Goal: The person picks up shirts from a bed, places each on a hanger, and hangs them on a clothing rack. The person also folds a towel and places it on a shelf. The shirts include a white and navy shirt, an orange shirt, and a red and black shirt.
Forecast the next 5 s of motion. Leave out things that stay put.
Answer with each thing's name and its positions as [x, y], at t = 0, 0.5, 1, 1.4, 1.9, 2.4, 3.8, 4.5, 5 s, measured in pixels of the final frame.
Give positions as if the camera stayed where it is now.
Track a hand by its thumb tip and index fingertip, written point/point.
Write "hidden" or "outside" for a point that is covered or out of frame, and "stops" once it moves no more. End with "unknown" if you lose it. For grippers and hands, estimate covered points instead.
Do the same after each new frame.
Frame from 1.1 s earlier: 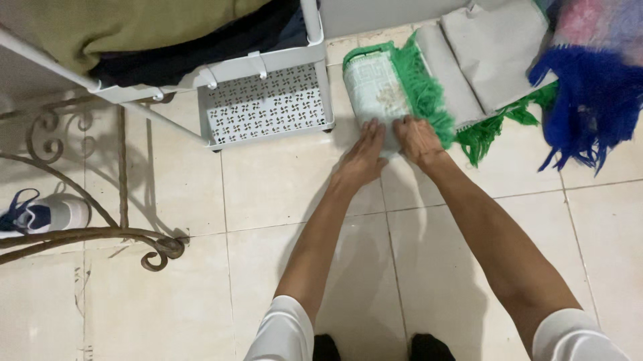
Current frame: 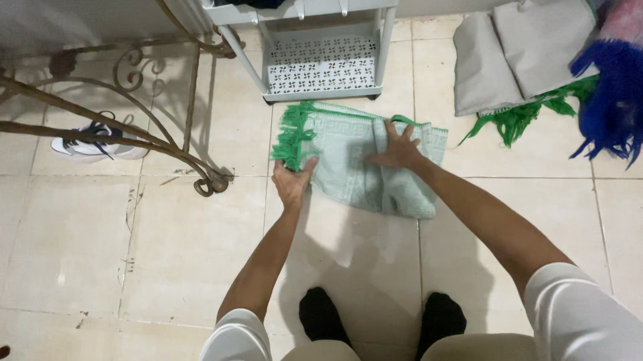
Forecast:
pale green fringed mat: [357, 160] [350, 164] [364, 142] [364, 138] [360, 160] [375, 172] [242, 118] [265, 125] [243, 123]
left hand: [314, 164]/[292, 160] [282, 190]/[272, 174] [382, 181]/[379, 149] [373, 169]/[365, 147] [404, 203]/[381, 168] [417, 215]/[405, 179] [237, 163]/[229, 168] [277, 155]/[270, 135] [266, 156]/[269, 161]
right hand: [369, 162]/[391, 121] [409, 139]/[417, 116] [435, 111]/[439, 102] [431, 110]/[435, 109] [403, 114]/[413, 117] [434, 136]/[449, 129] [274, 147]/[263, 124] [307, 125]/[324, 105] [248, 120]/[271, 109]

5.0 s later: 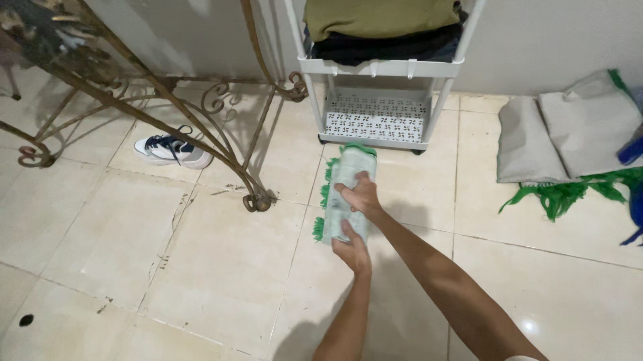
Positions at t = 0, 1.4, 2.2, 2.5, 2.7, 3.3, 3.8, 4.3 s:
pale green fringed mat: [349, 194] [347, 161] [338, 173] [343, 178] [347, 180] [362, 235] stops
gray mat with green fringe: [565, 137] [565, 137] [565, 137] [565, 137] [565, 137] [565, 137] [565, 137] [545, 252]
left hand: [348, 221]/[346, 225] [306, 153]/[310, 159] [342, 177]/[342, 165] [349, 187]/[342, 169] [346, 177]/[344, 165] [386, 259]/[379, 229] [501, 349]/[501, 304] [483, 313]/[505, 295]
right hand: [341, 187]/[359, 183] [373, 162]/[372, 156] [355, 178]/[354, 179] [355, 177]/[364, 166] [355, 184]/[364, 165] [430, 268]/[437, 258] [517, 345]/[543, 299] [520, 301]/[514, 272]

